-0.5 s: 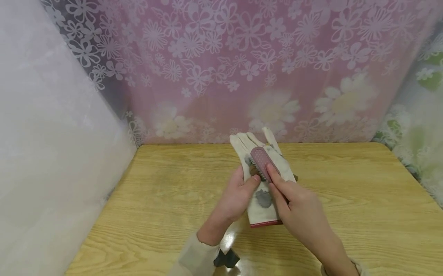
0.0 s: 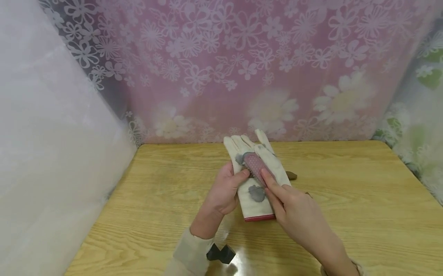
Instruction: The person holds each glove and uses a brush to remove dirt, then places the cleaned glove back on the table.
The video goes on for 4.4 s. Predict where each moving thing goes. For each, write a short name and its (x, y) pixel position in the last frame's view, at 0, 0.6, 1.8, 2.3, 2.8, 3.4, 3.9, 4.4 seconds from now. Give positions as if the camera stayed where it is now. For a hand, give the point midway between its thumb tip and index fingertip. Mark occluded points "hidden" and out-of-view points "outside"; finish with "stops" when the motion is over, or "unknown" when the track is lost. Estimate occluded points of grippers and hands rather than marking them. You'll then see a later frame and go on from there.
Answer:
white work glove with red cuff trim: (256, 176) (251, 169) (261, 173) (248, 163) (258, 174) (254, 170) (253, 171) (259, 174)
pink scrubbing brush: (260, 172) (262, 176) (262, 165) (258, 182) (264, 168) (262, 169) (258, 173) (261, 167)
brown lump of mud: hidden hidden hidden (242, 158) (249, 169) (247, 168) (248, 168) (250, 169)
left hand: (255, 161) (252, 160) (263, 163) (242, 153) (254, 160) (253, 159) (251, 155) (258, 161)
right hand: (267, 184) (269, 189) (268, 175) (264, 190) (270, 175) (268, 177) stops

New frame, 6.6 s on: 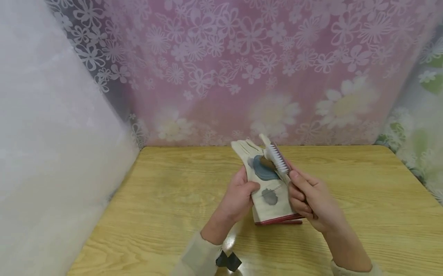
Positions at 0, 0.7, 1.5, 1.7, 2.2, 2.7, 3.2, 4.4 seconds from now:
white work glove with red cuff trim: (269, 182) (278, 191) (274, 191) (269, 188) (266, 189) (257, 176) (258, 177) (253, 168)
pink scrubbing brush: (282, 167) (280, 170) (296, 172) (283, 176) (269, 174) (265, 178) (268, 176) (260, 172)
brown lump of mud: (267, 163) (267, 166) (267, 170) (259, 169) hidden hidden hidden hidden
left hand: (264, 169) (274, 177) (271, 178) (266, 174) (271, 178) (257, 165) (264, 170) (258, 159)
right hand: (291, 166) (287, 173) (302, 178) (289, 186) (274, 184) (270, 193) (272, 186) (266, 181)

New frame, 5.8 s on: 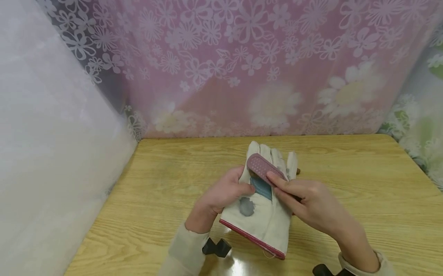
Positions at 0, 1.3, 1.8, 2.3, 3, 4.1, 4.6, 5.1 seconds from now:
white work glove with red cuff trim: (263, 198) (257, 159) (266, 174) (257, 168) (253, 165) (281, 189) (256, 165) (269, 174)
pink scrubbing brush: (270, 173) (269, 165) (276, 162) (265, 166) (262, 173) (288, 159) (264, 175) (279, 166)
left hand: (265, 181) (265, 158) (263, 160) (261, 162) (252, 153) (277, 176) (258, 162) (273, 170)
right hand: (276, 184) (275, 170) (283, 171) (273, 172) (269, 182) (294, 163) (272, 182) (284, 173)

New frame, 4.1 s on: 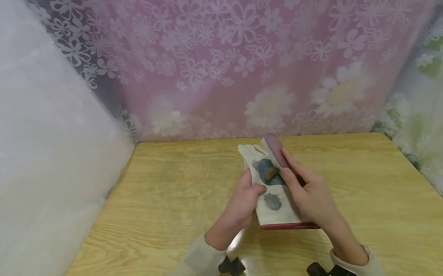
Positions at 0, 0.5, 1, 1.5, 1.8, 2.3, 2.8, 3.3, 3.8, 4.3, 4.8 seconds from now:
white work glove with red cuff trim: (276, 186) (251, 164) (264, 172) (277, 173) (289, 182) (298, 198) (297, 202) (291, 200) (283, 192) (260, 170) (252, 160)
pink scrubbing brush: (281, 156) (258, 173) (274, 164) (287, 167) (296, 169) (304, 161) (307, 163) (311, 168) (314, 170) (318, 158) (312, 156)
brown lump of mud: (272, 173) hidden hidden hidden hidden (298, 167) (303, 168) (308, 171) (324, 200) stops
left hand: (271, 174) (253, 161) (267, 168) (276, 159) (285, 168) (298, 184) (298, 187) (293, 185) (282, 178) (254, 156) (246, 154)
right hand: (286, 160) (266, 179) (278, 170) (292, 174) (302, 171) (309, 162) (315, 162) (318, 167) (320, 168) (322, 158) (298, 161)

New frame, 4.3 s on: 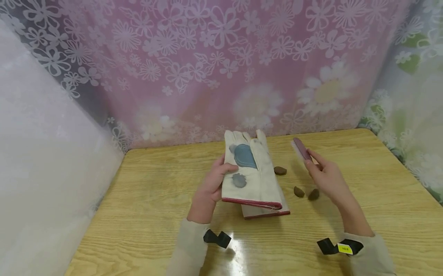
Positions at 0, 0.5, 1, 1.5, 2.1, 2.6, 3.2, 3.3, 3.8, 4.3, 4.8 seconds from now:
white work glove with red cuff trim: (249, 170) (240, 161) (258, 162) (239, 159) (212, 149) (242, 153) (225, 151) (229, 153) (221, 147) (230, 149) (234, 151)
pink scrubbing brush: (305, 155) (298, 153) (294, 150) (287, 148) (232, 163) (256, 146) (232, 157) (235, 152) (231, 154) (237, 151) (241, 150)
left hand: (243, 157) (234, 155) (240, 160) (241, 164) (221, 150) (249, 153) (228, 152) (231, 152) (225, 147) (230, 149) (235, 152)
right hand: (309, 154) (284, 159) (276, 168) (273, 161) (241, 167) (257, 156) (240, 165) (242, 158) (240, 161) (243, 159) (247, 158)

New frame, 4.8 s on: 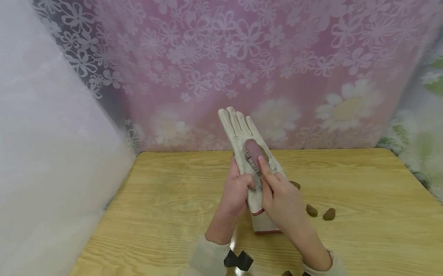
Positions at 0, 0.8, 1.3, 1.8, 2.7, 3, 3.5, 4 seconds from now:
white work glove with red cuff trim: (251, 161) (247, 165) (262, 171) (251, 167) (249, 168) (250, 166) (252, 168) (243, 165)
pink scrubbing brush: (259, 160) (260, 164) (282, 153) (267, 164) (274, 170) (274, 165) (292, 162) (274, 174)
left hand: (252, 162) (248, 166) (256, 172) (250, 168) (246, 166) (248, 166) (248, 168) (242, 164)
right hand: (264, 169) (269, 172) (287, 164) (277, 171) (281, 179) (281, 175) (293, 176) (282, 185)

